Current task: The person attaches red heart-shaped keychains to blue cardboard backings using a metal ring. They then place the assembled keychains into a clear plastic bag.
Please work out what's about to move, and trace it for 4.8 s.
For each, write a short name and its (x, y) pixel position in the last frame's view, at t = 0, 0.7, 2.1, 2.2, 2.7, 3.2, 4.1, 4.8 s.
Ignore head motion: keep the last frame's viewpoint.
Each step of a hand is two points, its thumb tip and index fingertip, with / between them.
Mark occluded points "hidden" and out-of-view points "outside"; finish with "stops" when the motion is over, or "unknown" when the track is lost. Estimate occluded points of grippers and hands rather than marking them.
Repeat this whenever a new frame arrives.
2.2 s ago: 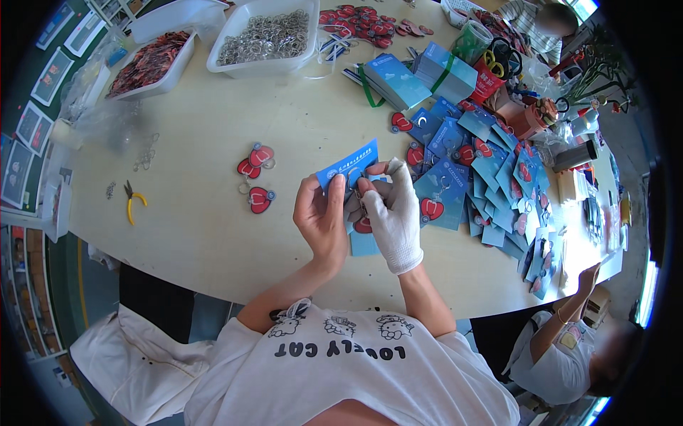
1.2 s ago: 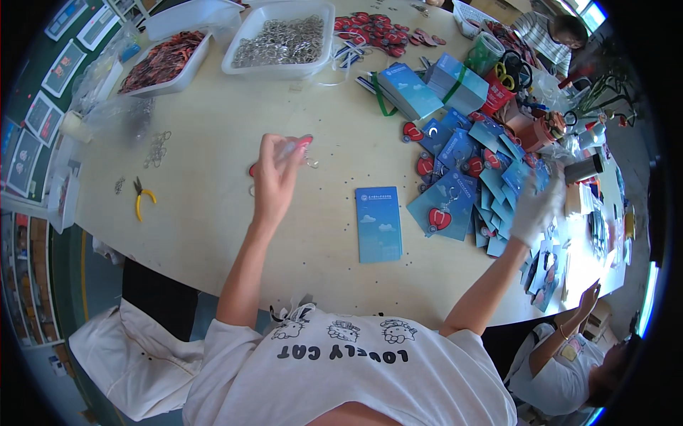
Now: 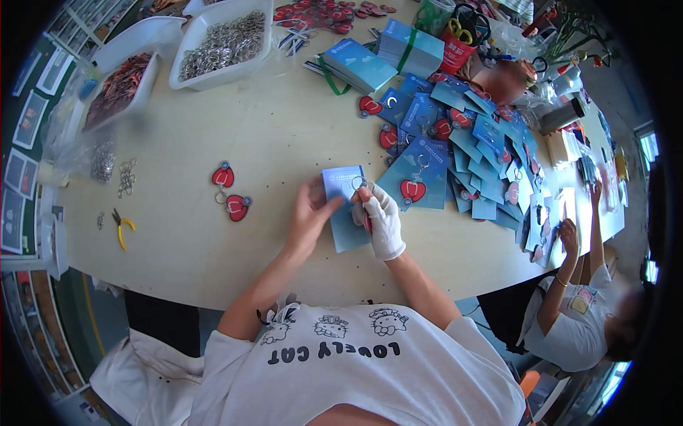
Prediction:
red heart keychain: (366, 217) (355, 216) (349, 224) (347, 225) (360, 230) (344, 227) hidden hidden
red heart keychain: (223, 177) (223, 177) (223, 177) (223, 177) (223, 177) (223, 177) (225, 165) (373, 210)
blue backing card: (346, 204) (332, 202) (329, 195) (329, 193) (324, 197) (317, 189) hidden hidden
left hand: (337, 194)/(327, 177) (326, 192)/(320, 179) (316, 192)/(316, 180) (323, 192)/(319, 180) (318, 196)/(316, 187) (300, 176)/(302, 181) (233, 163)/(224, 163) (309, 190)/(296, 170)
right hand: (365, 187)/(355, 202) (350, 189)/(347, 201) (345, 193)/(342, 203) (345, 193)/(341, 202) (337, 196)/(337, 218) (331, 193)/(330, 209) (531, 131)/(541, 126) (372, 189)/(362, 198)

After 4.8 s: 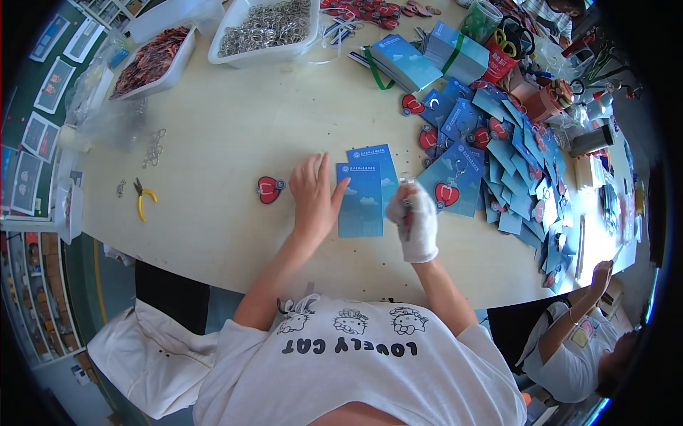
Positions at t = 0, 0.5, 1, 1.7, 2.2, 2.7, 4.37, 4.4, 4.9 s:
red heart keychain: (408, 210) (386, 217) (387, 217) (371, 221) (390, 243) hidden hidden hidden hidden
red heart keychain: (269, 190) (269, 190) (269, 190) (269, 190) (269, 190) (269, 190) (321, 189) (326, 188) (350, 200)
blue backing card: (360, 199) (370, 205) (367, 191) (363, 185) (382, 216) hidden hidden hidden hidden
blue backing card: (380, 170) (380, 170) (380, 170) (380, 170) (380, 170) (380, 170) (232, 207) (240, 204) (307, 179)
left hand: (344, 181)/(334, 159) (365, 186)/(362, 175) (360, 186)/(362, 174) (342, 180)/(352, 169) (373, 208)/(380, 193) (373, 193)/(353, 143) (252, 190)/(253, 182) (259, 185)/(262, 179) (327, 179)/(329, 170)
right hand: (408, 188)/(397, 196) (383, 194)/(374, 204) (380, 195)/(387, 194) (370, 201)/(373, 196) (407, 218)/(405, 210) (545, 151)/(563, 147) (314, 171)/(306, 172) (321, 170)/(312, 171) (344, 174)/(356, 184)

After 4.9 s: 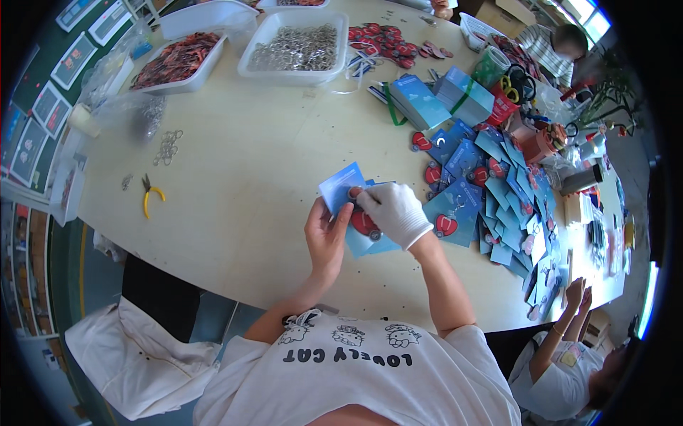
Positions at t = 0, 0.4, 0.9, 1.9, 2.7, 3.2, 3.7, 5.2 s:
red heart keychain: (363, 222) (360, 236) (395, 196) (454, 173) (413, 187) (410, 176) (412, 183) (418, 197)
blue backing card: (346, 195) (353, 204) (376, 181) (441, 157) (418, 149) (415, 149) (421, 153) (429, 171)
left hand: (342, 201)/(343, 194) (343, 204)/(347, 198) (353, 174)/(359, 173) (431, 166)/(433, 161) (405, 146)/(402, 144) (399, 144)/(402, 143) (409, 141)/(410, 143) (421, 158)/(421, 152)
right hand: (357, 198)/(366, 209) (363, 215)/(362, 213) (392, 199)/(387, 190) (452, 166)/(451, 157) (435, 164)/(443, 150) (405, 184)/(421, 169) (412, 183)/(425, 178) (433, 166)/(452, 143)

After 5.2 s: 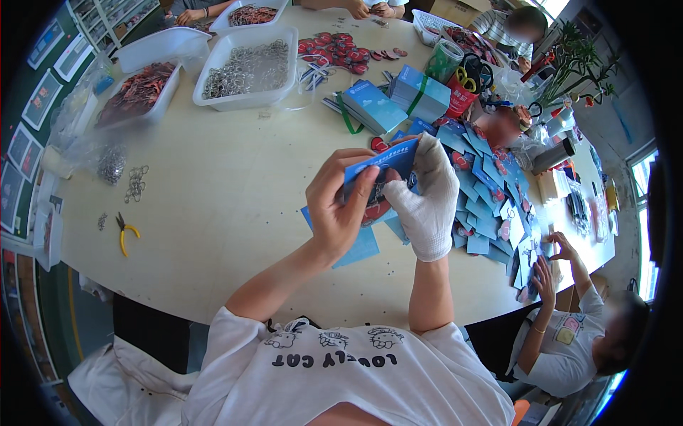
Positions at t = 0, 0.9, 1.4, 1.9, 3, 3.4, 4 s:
red heart keychain: (374, 208) (369, 214) (370, 215) (372, 215) (484, 180) stops
blue backing card: (380, 181) (371, 185) (378, 187) (372, 188) (496, 174) (489, 181) hidden
blue backing card: (351, 240) (351, 240) (351, 240) (351, 240) (351, 240) (349, 226) (334, 227)
left hand: (372, 168)/(372, 162) (353, 145)/(361, 145) (375, 158)/(374, 154) (364, 148)/(368, 154) (349, 209)/(344, 167) (331, 261)/(343, 203) (339, 246)/(341, 188)
right hand: (388, 174)/(404, 147) (399, 162)/(403, 142) (400, 180)/(391, 175) (380, 183)/(377, 168) (506, 170)/(506, 163) (390, 227)/(405, 202) (348, 237)/(357, 217)

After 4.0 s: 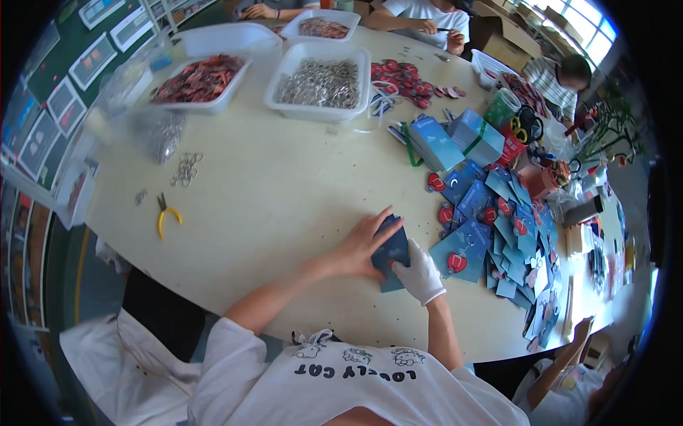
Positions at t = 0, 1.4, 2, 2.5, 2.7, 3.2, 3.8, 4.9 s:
blue backing card: (391, 252) (469, 284) (470, 278) (432, 246) (411, 294) (419, 309) (387, 228) (400, 310)
blue card with heart keychain attached: (461, 252) (461, 252) (467, 205) stops
left hand: (383, 270)/(397, 216) (372, 325)/(385, 321) (469, 229)/(489, 217) (466, 228)/(494, 223) (453, 247)/(476, 225) (366, 336)/(383, 346) (371, 334)/(395, 347) (366, 330)/(391, 345)
right hand: (393, 263)/(403, 245) (464, 290)/(462, 274) (466, 290)/(468, 273) (434, 258)/(428, 239) (420, 304)/(413, 287) (425, 337)/(431, 313) (415, 210)/(403, 195) (426, 298)/(415, 283)

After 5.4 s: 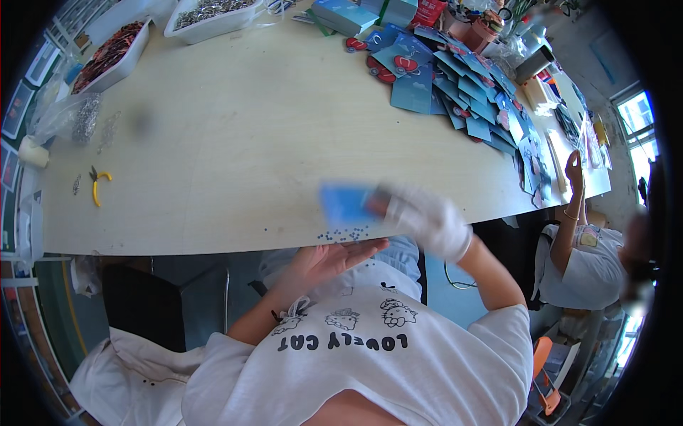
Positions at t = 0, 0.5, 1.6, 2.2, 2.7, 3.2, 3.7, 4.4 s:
blue backing card: (350, 203) (345, 235) (373, 164) (411, 120) (424, 135) (420, 141) (421, 140) (438, 105)
left hand: (334, 217)/(365, 222) (331, 218)/(363, 225) (324, 238)/(344, 240) (231, 195)/(234, 214) outside outside outside outside
right hand: (399, 211)/(381, 194) (384, 249)/(363, 229) (404, 194)/(396, 161) (438, 147)/(434, 126) (449, 156)/(444, 133) (442, 166)/(439, 141) (444, 168)/(441, 140) (466, 121)/(454, 101)

